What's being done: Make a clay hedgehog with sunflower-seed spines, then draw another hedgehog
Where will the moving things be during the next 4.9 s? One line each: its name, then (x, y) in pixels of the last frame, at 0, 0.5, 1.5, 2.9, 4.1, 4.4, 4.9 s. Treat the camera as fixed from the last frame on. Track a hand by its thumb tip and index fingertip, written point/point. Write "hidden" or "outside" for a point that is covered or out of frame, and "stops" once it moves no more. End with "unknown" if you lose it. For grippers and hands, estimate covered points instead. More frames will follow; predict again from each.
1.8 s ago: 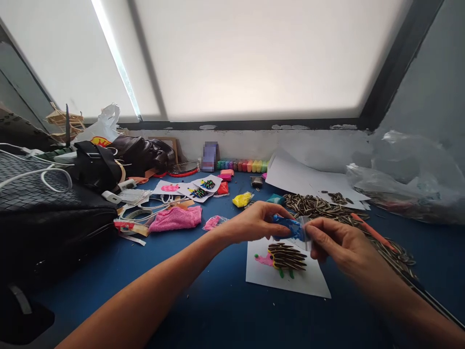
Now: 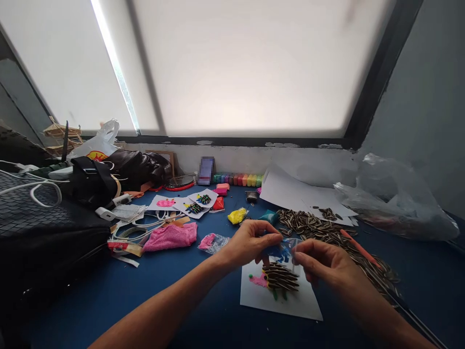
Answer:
left hand: (288, 235)/(281, 243) (284, 225)/(274, 237) (289, 241)/(280, 236) (292, 239)/(287, 241) (286, 249)/(294, 243) (282, 246)/(294, 243) (284, 246)/(286, 250)
right hand: (292, 252)/(292, 260) (294, 249)/(288, 256) (293, 249)/(286, 256) (294, 253)/(304, 263) (293, 256)/(284, 253) (289, 257)/(287, 262) (288, 259)/(290, 266)

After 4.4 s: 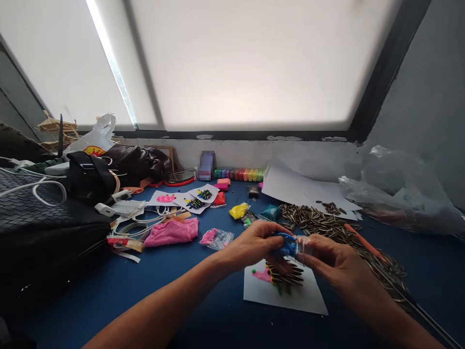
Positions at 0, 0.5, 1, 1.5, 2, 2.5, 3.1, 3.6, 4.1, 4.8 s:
small plastic bag of blue clay: (290, 244) (291, 249) (289, 246) (289, 245) (294, 243) (288, 242) (286, 241) (267, 225) (236, 223) (236, 223)
small lump of blue clay: hidden hidden hidden hidden hidden hidden hidden (311, 232) (302, 237) (294, 248)
left hand: (287, 242)/(298, 238) (288, 242)/(290, 245) (290, 245)/(294, 241) (287, 260)/(298, 241) (297, 238)/(304, 245) (308, 246)/(294, 244) (304, 245)/(288, 240) (268, 223)/(269, 219) (278, 226)/(285, 233) (298, 240)/(292, 246)
right hand: (294, 252)/(291, 258) (292, 255)/(294, 262) (295, 252)/(300, 266) (297, 249)/(304, 264) (296, 246)/(299, 256) (293, 252)/(292, 258) (296, 246)/(297, 253) (311, 230)/(307, 231) (304, 237)/(300, 232) (298, 249)/(299, 252)

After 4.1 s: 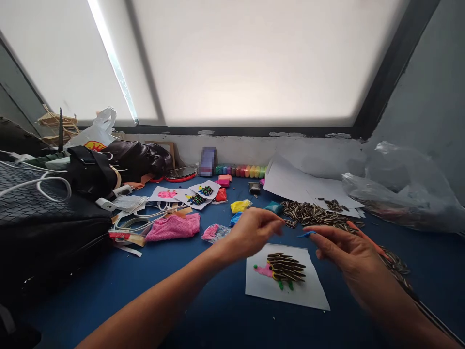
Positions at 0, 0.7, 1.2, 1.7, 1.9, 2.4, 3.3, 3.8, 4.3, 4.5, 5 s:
small lump of blue clay: (307, 234) (298, 244) (297, 246) (295, 248) hidden hidden (298, 249) (296, 251) (292, 247) (288, 243) (275, 222)
left hand: (282, 222)/(288, 230) (303, 236)/(296, 242) (300, 226)/(290, 242) (298, 244)/(292, 247) (302, 249)/(290, 255) (306, 246)/(299, 268) (303, 248)/(300, 265) (306, 253)/(297, 268) (300, 251)/(293, 256) (294, 246)/(287, 244) (277, 219)/(273, 228)
right hand: (309, 233)/(304, 229) (302, 245)/(303, 249) (307, 238)/(304, 246) (297, 256)/(297, 269) (292, 261)/(294, 276) (298, 259)/(293, 261) (299, 260)/(288, 253) (299, 263)/(291, 263) (321, 239)/(314, 238) (313, 243)/(309, 255) (296, 246)/(311, 278)

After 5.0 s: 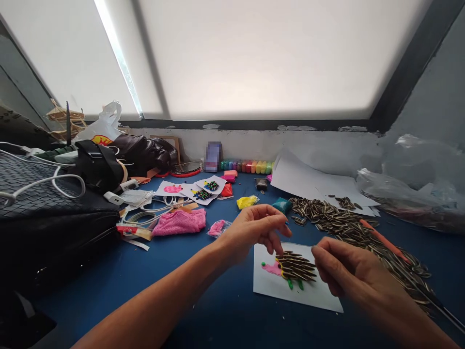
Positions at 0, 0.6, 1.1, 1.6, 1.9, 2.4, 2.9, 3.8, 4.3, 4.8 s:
small lump of blue clay: (286, 220) hidden hidden hidden hidden hidden hidden (304, 246) (304, 250) (292, 232)
left hand: (289, 217)/(284, 226) (298, 230)/(288, 232) (295, 228)/(293, 223) (294, 223)/(291, 224) (294, 221)/(289, 227) (295, 222)/(290, 227) (294, 224)/(291, 227) (313, 246)/(303, 259) (313, 252)/(306, 263) (295, 244)/(305, 244)
right hand: (310, 246)/(325, 280) (307, 250)/(311, 265) (302, 248)/(300, 253) (292, 251)/(294, 260) (289, 252)/(289, 258) (292, 253)/(289, 257) (294, 251)/(289, 254) (305, 254)/(299, 250) (308, 255)/(302, 254) (323, 249)/(319, 260)

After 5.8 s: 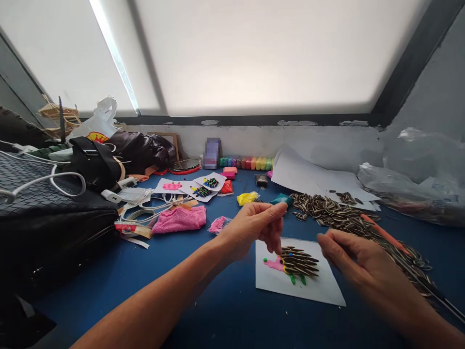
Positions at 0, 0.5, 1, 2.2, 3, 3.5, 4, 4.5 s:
tiny blue clay ball: hidden (309, 243) (302, 244) (297, 248) (296, 249) (296, 250) (299, 253) (299, 253)
left hand: (291, 204)/(281, 232) (295, 209)/(285, 233) (302, 225)/(291, 232) (298, 224)/(291, 231) (299, 225)/(291, 231) (299, 225)/(292, 232) (306, 229)/(293, 241) (308, 228)/(292, 244)
right hand: (316, 239)/(328, 265) (308, 243)/(313, 263) (303, 246)/(303, 254) (304, 251)/(296, 254) (309, 253)/(293, 254) (312, 255)/(294, 254) (319, 248)/(310, 253) (340, 224)/(346, 247)

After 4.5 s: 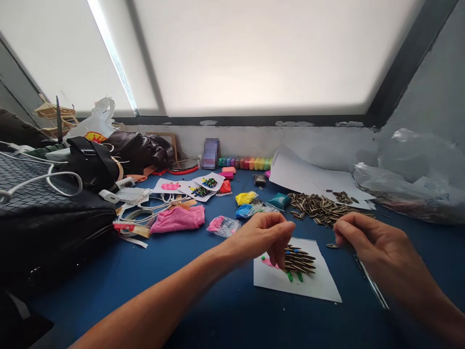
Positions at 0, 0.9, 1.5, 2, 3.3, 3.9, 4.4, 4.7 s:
left hand: (304, 225)/(289, 242) (301, 224)/(293, 244) (306, 235)/(301, 259) (295, 233)/(296, 241) (292, 235)/(296, 242) (287, 228)/(290, 236) (244, 195)/(248, 196) (242, 210)/(242, 183)
right hand: (335, 221)/(341, 244) (325, 227)/(318, 221) (304, 249)/(299, 251) (304, 257)/(305, 268) (323, 256)/(324, 265) (318, 259)/(320, 270) (334, 241)/(331, 246) (336, 238)/(330, 244)

